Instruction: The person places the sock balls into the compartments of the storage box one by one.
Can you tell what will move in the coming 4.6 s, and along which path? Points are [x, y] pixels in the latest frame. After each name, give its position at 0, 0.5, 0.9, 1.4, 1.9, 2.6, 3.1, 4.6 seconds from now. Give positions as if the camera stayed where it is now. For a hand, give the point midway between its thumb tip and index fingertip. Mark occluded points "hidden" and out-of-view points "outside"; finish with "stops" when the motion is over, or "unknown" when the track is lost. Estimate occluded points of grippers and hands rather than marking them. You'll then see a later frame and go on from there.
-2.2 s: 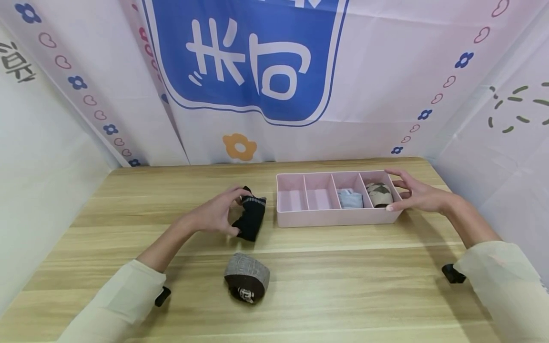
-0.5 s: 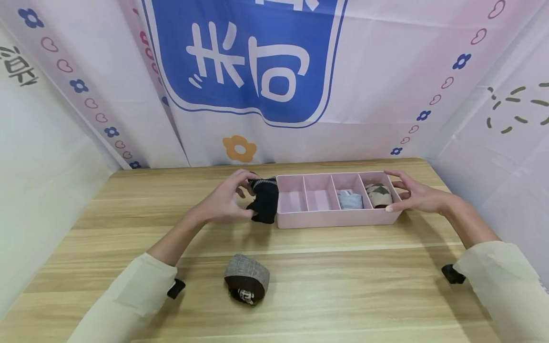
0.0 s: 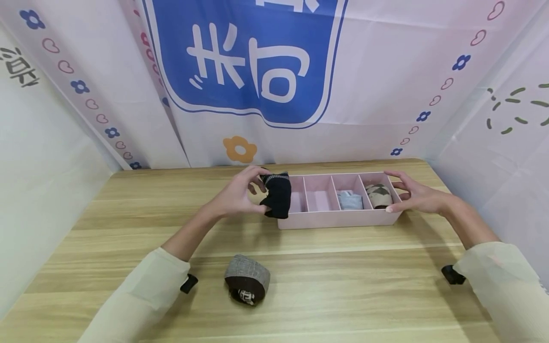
black sock ball with gray stripes: [276, 195] [292, 191] [301, 189] [312, 188] [320, 191] stops
left hand: [263, 191] [278, 187] [288, 184] [298, 183] [307, 187] [307, 187] [306, 186] [245, 256]

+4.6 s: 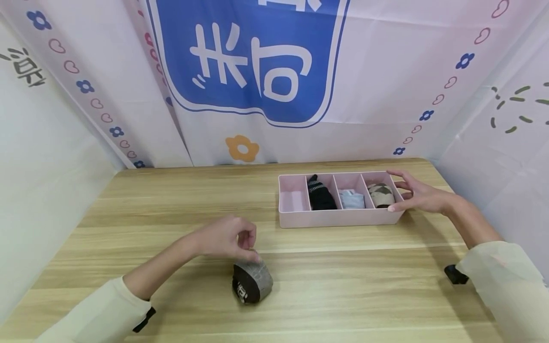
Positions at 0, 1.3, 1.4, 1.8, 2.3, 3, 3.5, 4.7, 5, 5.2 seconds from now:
gray and brown sock ball: [252, 279] [257, 273] [257, 273] [259, 273] [266, 259] [275, 235] [277, 211] [287, 189] [292, 189] [293, 189]
left hand: [247, 254] [252, 269] [252, 270] [254, 268] [262, 255] [270, 231] [269, 208] [277, 184] [282, 185] [284, 185]

